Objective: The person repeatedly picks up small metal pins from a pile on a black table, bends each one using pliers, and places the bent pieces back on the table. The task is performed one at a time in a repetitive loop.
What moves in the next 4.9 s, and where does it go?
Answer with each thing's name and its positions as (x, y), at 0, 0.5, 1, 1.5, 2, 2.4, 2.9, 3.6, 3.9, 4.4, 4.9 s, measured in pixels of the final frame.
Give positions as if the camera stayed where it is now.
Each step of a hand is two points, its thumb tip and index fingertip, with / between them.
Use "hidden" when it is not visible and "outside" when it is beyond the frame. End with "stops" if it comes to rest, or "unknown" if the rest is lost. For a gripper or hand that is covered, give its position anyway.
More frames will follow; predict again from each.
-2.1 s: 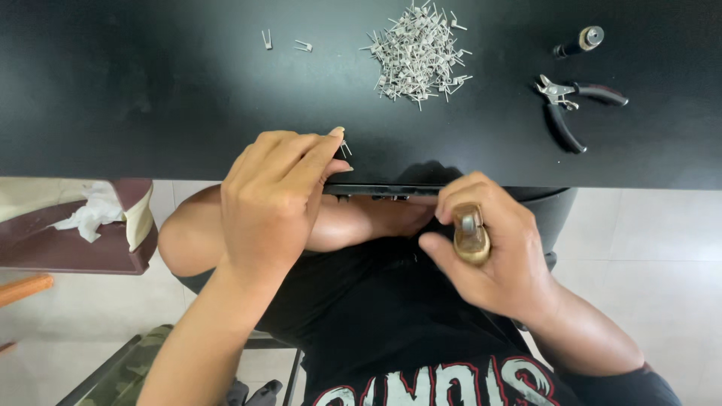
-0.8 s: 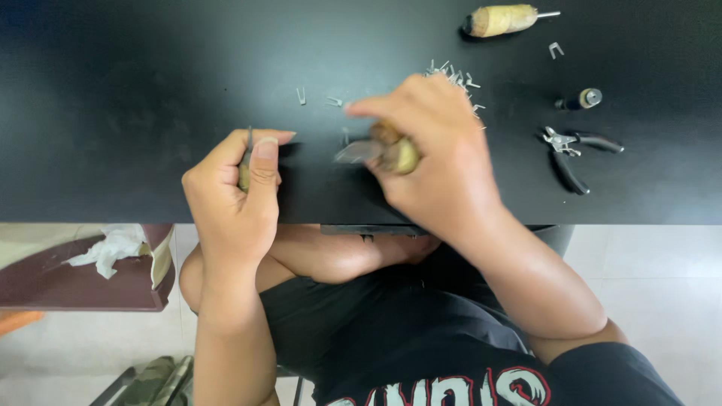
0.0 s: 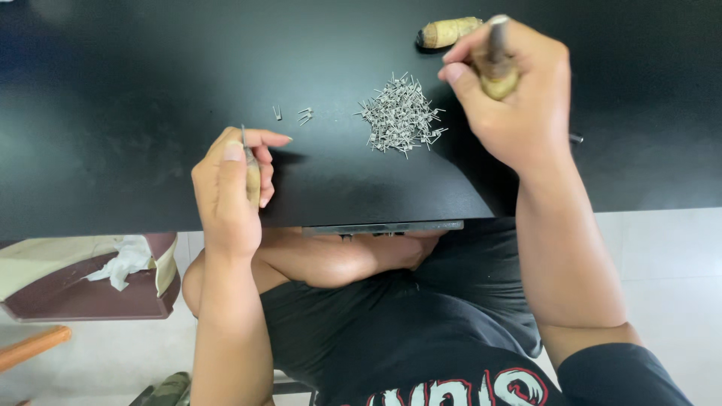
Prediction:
pliers with yellowish wrapped handles: (498, 68) (493, 245) (498, 269) (446, 299) (427, 276) (420, 279) (423, 288) (420, 291) (422, 289) (444, 285) (478, 357)
wooden-handled rod tool: (252, 175) (369, 285) (397, 306) (334, 277) (346, 271) (328, 281) (336, 283) (319, 290) (319, 300) (317, 320) (341, 351)
small two-legged metal pin: hidden (423, 247) (439, 271) (372, 240) (380, 238) (373, 239) (378, 245) (370, 257) (367, 253) (368, 286) (379, 391)
left hand: (235, 145)/(283, 147) (406, 275)/(399, 228) (437, 299)/(435, 260) (368, 248)/(369, 238) (381, 263)/(377, 234) (367, 262)/(371, 242) (372, 269)/(376, 245) (358, 279)/(369, 254) (348, 269)/(360, 251) (367, 295)/(360, 275) (354, 377)/(377, 375)
right hand: (452, 65)/(452, 67) (432, 251)/(431, 249) (441, 277)/(446, 268) (416, 327)/(422, 308) (436, 296)/(394, 252) (429, 299)/(392, 245) (429, 306)/(392, 258) (428, 307)/(389, 278) (430, 316)/(407, 307) (430, 298)/(409, 256) (460, 360)/(444, 301)

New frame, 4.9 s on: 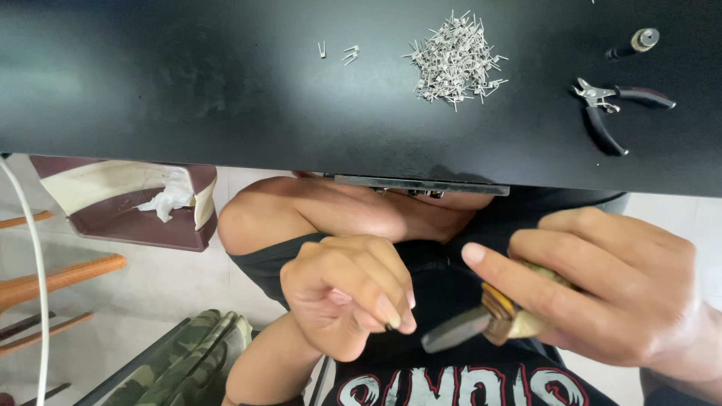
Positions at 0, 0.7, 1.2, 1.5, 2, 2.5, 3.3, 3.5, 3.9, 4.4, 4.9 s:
pliers with yellowish wrapped handles: (504, 316) (505, 335) (506, 364) (498, 305) (449, 230) (440, 239) (443, 253) (443, 258) (445, 267) (454, 282) (476, 305)
wooden-handled rod tool: (357, 286) (390, 337) (383, 346) (357, 280) (343, 206) (342, 215) (332, 222) (332, 223) (335, 228) (345, 257) (348, 265)
small two-legged metal pin: (391, 326) (427, 377) (413, 290) (405, 242) (394, 169) (398, 189) (398, 198) (398, 206) (400, 213) (405, 230) (427, 294)
left hand: (367, 305)/(391, 312) (420, 380)/(424, 356) (410, 387)/(417, 391) (407, 309)/(407, 291) (388, 188)/(389, 170) (391, 197)/(395, 177) (388, 194)/(398, 194) (393, 197)/(394, 204) (394, 201)/(391, 211) (392, 217)/(386, 229) (428, 297)/(431, 283)
right hand: (483, 317)/(474, 255) (482, 315)/(463, 282) (501, 331)/(464, 321) (517, 272)/(472, 244) (446, 243)/(421, 203) (440, 256)/(406, 208) (436, 276)/(420, 256) (433, 283)/(412, 261) (438, 292)/(394, 255) (448, 308)/(404, 269) (460, 311)/(421, 276)

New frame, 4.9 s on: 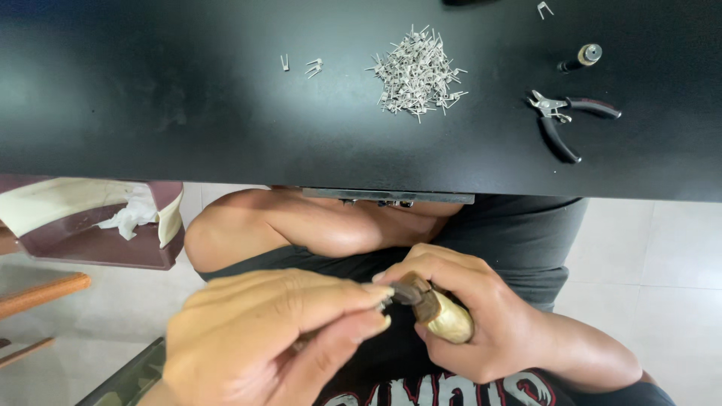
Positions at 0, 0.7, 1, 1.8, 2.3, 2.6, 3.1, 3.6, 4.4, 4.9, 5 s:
pliers with yellowish wrapped handles: (437, 310) (415, 303) (406, 305) (459, 266) (467, 237) (458, 244) (422, 258) (402, 250) (403, 255) (401, 260) (403, 262)
wooden-handled rod tool: (298, 278) (300, 291) (300, 287) (323, 282) (334, 280) (339, 282) (292, 219) (299, 238) (288, 245) (289, 250) (289, 252)
small two-legged metal pin: (385, 302) (382, 259) (379, 255) (392, 261) (392, 252) (395, 248) (350, 193) (357, 199) (350, 207) (353, 217) (355, 219)
left hand: (377, 307)/(382, 292) (363, 259)/(349, 276) (360, 255)/(341, 272) (388, 270)/(391, 275) (374, 274)/(362, 238) (381, 277)/(374, 237) (341, 194)/(340, 178) (345, 227)/(346, 189) (339, 224)/(344, 201) (339, 230)/(346, 210) (341, 228)/(348, 214)
right hand: (422, 316)/(382, 284) (401, 315)/(386, 282) (393, 311)/(374, 281) (393, 273)/(397, 253) (404, 251)/(410, 242) (398, 253)/(406, 244) (387, 275)/(395, 274) (404, 265)/(371, 217) (406, 269)/(360, 220) (401, 276)/(361, 239) (402, 278)/(366, 244)

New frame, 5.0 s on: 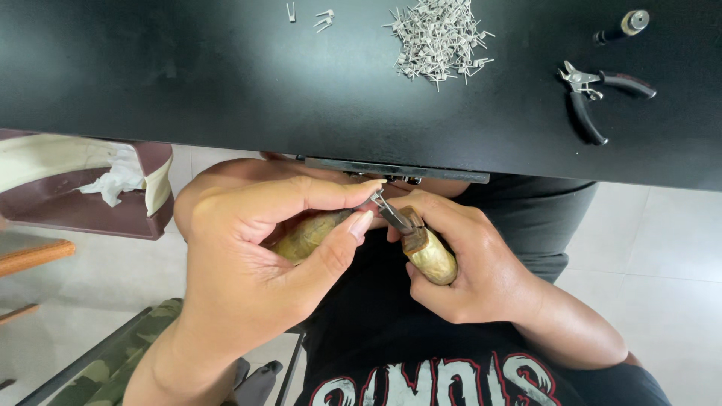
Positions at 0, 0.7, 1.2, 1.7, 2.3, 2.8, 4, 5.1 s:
pliers with yellowish wrapped handles: (423, 247) (424, 260) (425, 270) (451, 302) (477, 317) (479, 286) (351, 109) (529, 28)
wooden-handled rod tool: (310, 232) (304, 227) (305, 240) hidden hidden hidden (242, 91) (285, 2)
small two-legged metal pin: (325, 23) (325, 23) (325, 23) (325, 23) (325, 23) (325, 23) (325, 23) outside
small two-legged metal pin: (326, 14) (326, 14) (326, 14) (326, 14) (326, 14) (326, 14) (326, 14) outside
small two-legged metal pin: (378, 198) (378, 200) (376, 215) (386, 266) (389, 381) (381, 336) hidden hidden
black-handled wire cutters: (592, 90) (592, 90) (592, 90) (592, 90) (592, 90) (592, 90) (592, 90) (647, 67)
left hand: (370, 209)/(377, 193) (368, 190)/(367, 207) (368, 199)/(364, 212) (384, 273)/(375, 257) (365, 398)/(376, 371) (363, 358)/(367, 331) (275, 64)/(286, 72) outside/(291, 1)
right hand: (419, 263)/(384, 226) (421, 287)/(371, 232) (423, 297)/(374, 246) (448, 317)/(395, 282) (465, 319)/(437, 247) (457, 294)/(449, 212) (371, 99)/(355, 93) (499, 22)/(516, 34)

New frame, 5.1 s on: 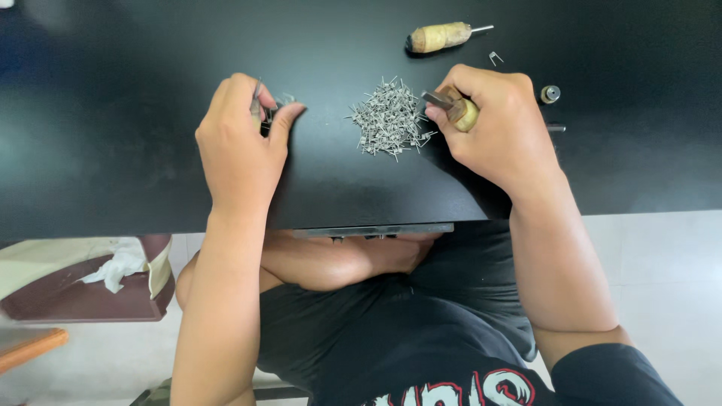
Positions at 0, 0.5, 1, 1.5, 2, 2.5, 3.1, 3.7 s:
pliers with yellowish wrapped handles: (457, 111) (475, 204) (474, 266) (472, 275) (405, 274) (401, 279) (407, 285) (406, 292)
wooden-handled rod tool: (258, 113) (335, 258) (368, 301) (331, 293) (318, 270) (306, 280) (313, 285) hidden
small two-legged metal pin: (283, 97) (267, 84) stops
small two-legged metal pin: hidden (409, 210) (409, 263) (378, 257) (351, 238) (353, 240) (357, 246) (351, 247)
black-handled wire cutters: (555, 129) (518, 149) stops
left hand: (297, 100)/(263, 113) (375, 226)/(391, 194) (404, 289)/(403, 255) (375, 271)/(370, 252) (354, 258)/(353, 236) (344, 262)/(349, 241) (351, 267)/(355, 246) (323, 258)/(340, 246)
right hand: (433, 107)/(447, 116) (409, 209)/(416, 204) (413, 269)/(416, 264) (435, 282)/(414, 280) (414, 290)/(376, 254) (406, 297)/(369, 256) (415, 300)/(369, 259) (416, 322)/(370, 294)

